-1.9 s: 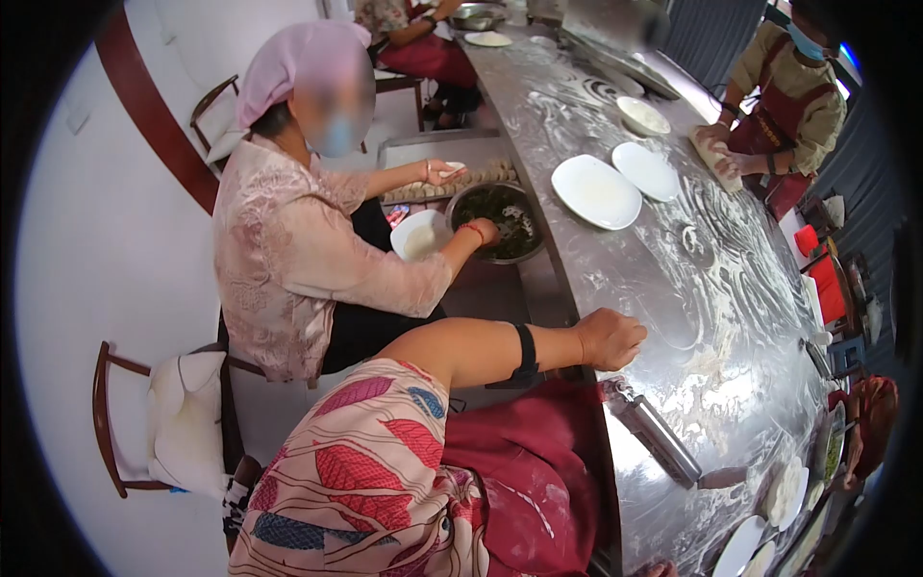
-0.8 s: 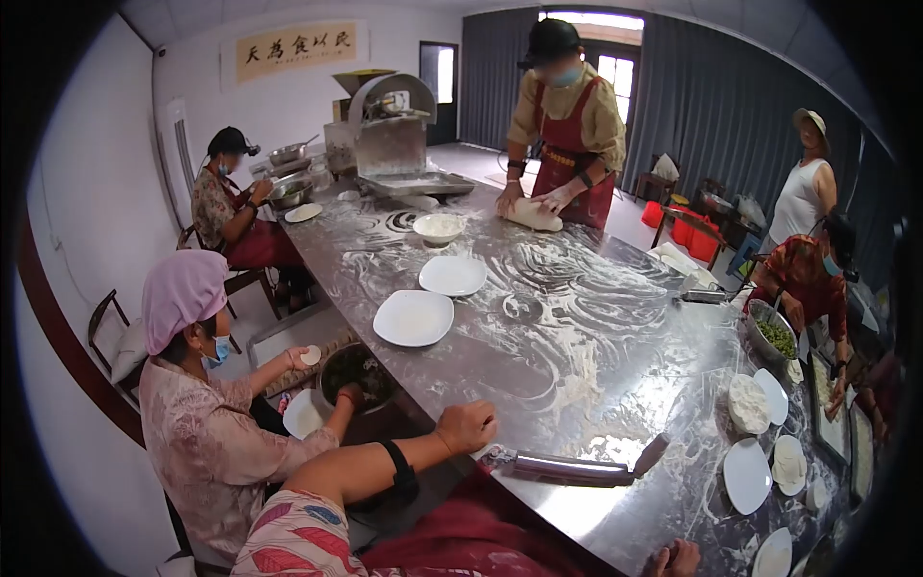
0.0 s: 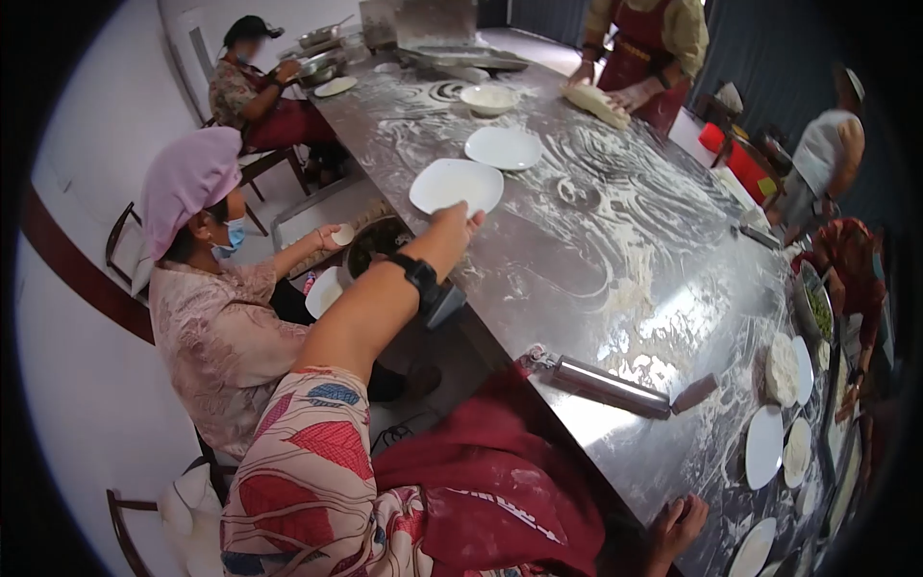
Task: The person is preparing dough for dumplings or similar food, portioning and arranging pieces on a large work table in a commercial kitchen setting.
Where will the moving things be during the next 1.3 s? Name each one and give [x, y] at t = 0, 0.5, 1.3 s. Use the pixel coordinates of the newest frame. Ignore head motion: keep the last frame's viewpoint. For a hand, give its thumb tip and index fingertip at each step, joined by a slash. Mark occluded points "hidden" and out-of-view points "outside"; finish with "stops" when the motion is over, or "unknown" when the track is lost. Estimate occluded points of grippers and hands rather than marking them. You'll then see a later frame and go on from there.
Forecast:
white rounded-square plate: [456, 188] [508, 232] [558, 242]
left hand: [465, 206]/[464, 205] [502, 262]/[506, 265] [528, 304]/[512, 301]

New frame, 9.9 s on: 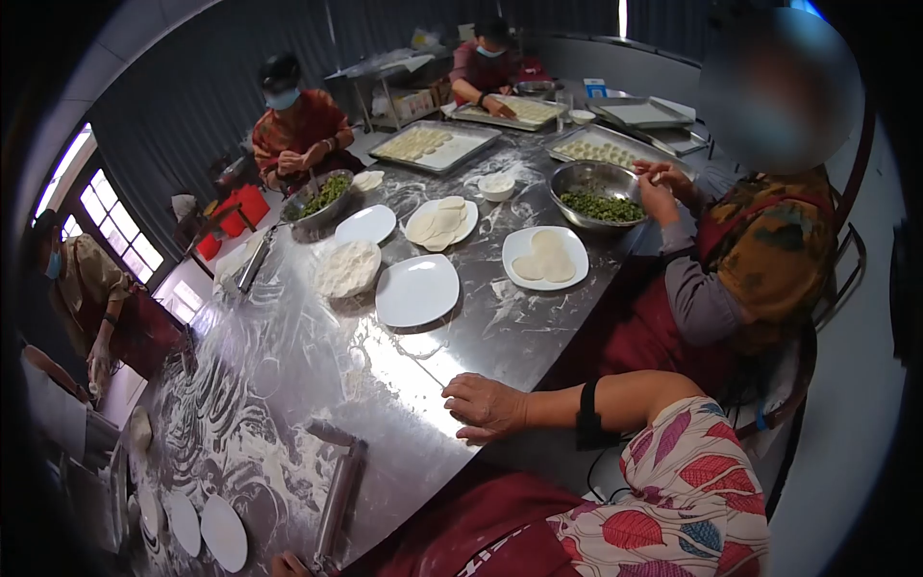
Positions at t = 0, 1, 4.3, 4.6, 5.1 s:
right hand: [461, 435]/[458, 411] [467, 450]/[431, 421] [433, 453]/[420, 454] [461, 461]/[430, 443] [472, 462]/[433, 438]

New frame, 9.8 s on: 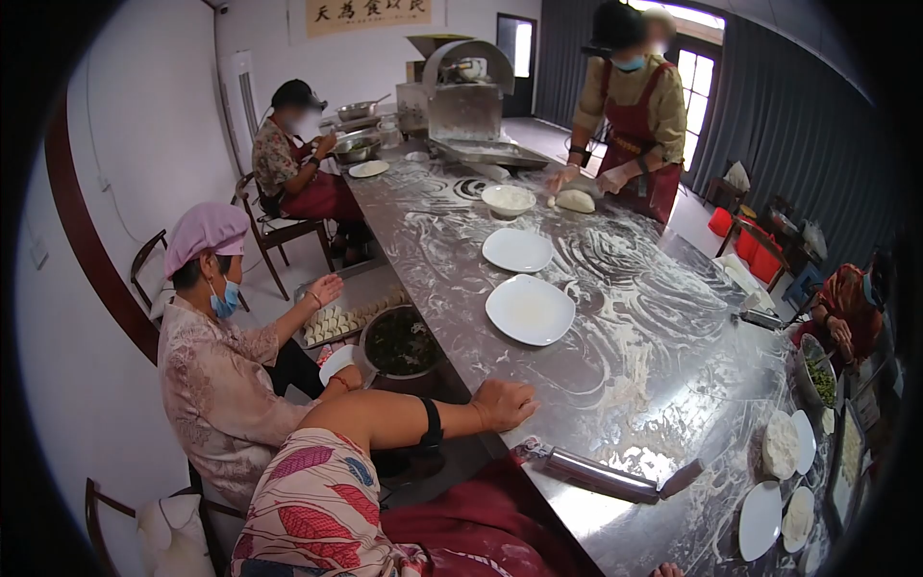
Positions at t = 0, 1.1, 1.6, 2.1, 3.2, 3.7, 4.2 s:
left hand: [536, 404]/[524, 401] [537, 403]/[523, 401] [537, 403]/[523, 401] [537, 403]/[523, 401] [536, 403]/[521, 402] [536, 399]/[521, 399] [546, 367]/[546, 358]

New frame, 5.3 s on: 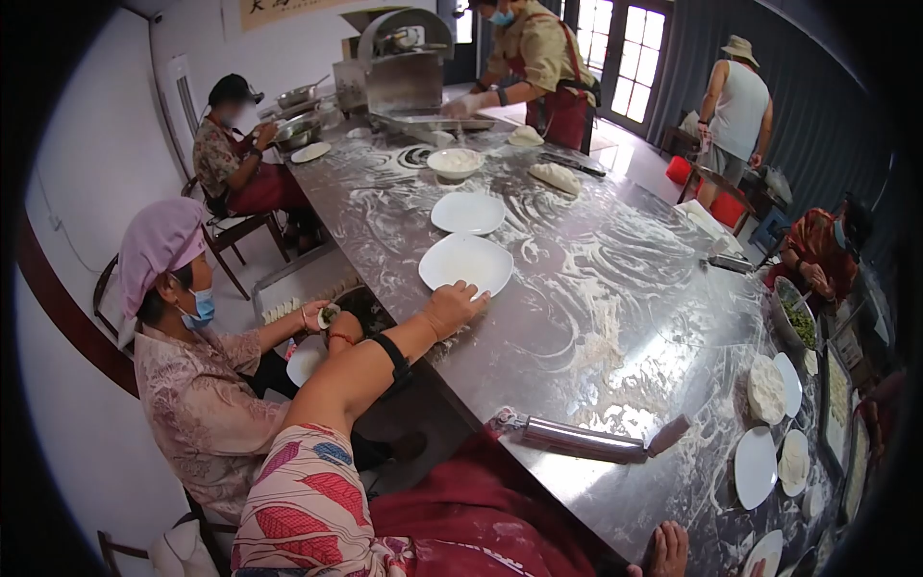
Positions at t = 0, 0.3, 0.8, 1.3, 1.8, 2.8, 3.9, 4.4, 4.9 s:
left hand: [472, 308]/[486, 297] [499, 361]/[496, 349] [510, 370]/[491, 374] [508, 362]/[491, 370] [510, 364]/[490, 371] [511, 365]/[491, 371] [554, 386]/[549, 321] [570, 390]/[565, 318] [576, 389]/[572, 319]
right hand: [631, 565]/[661, 529] [641, 558]/[669, 527] [685, 543]/[680, 551] [693, 543]/[683, 552] [692, 543]/[683, 553] [692, 543]/[683, 553] [687, 471]/[706, 446] [652, 422]/[676, 382] [639, 412]/[666, 371]

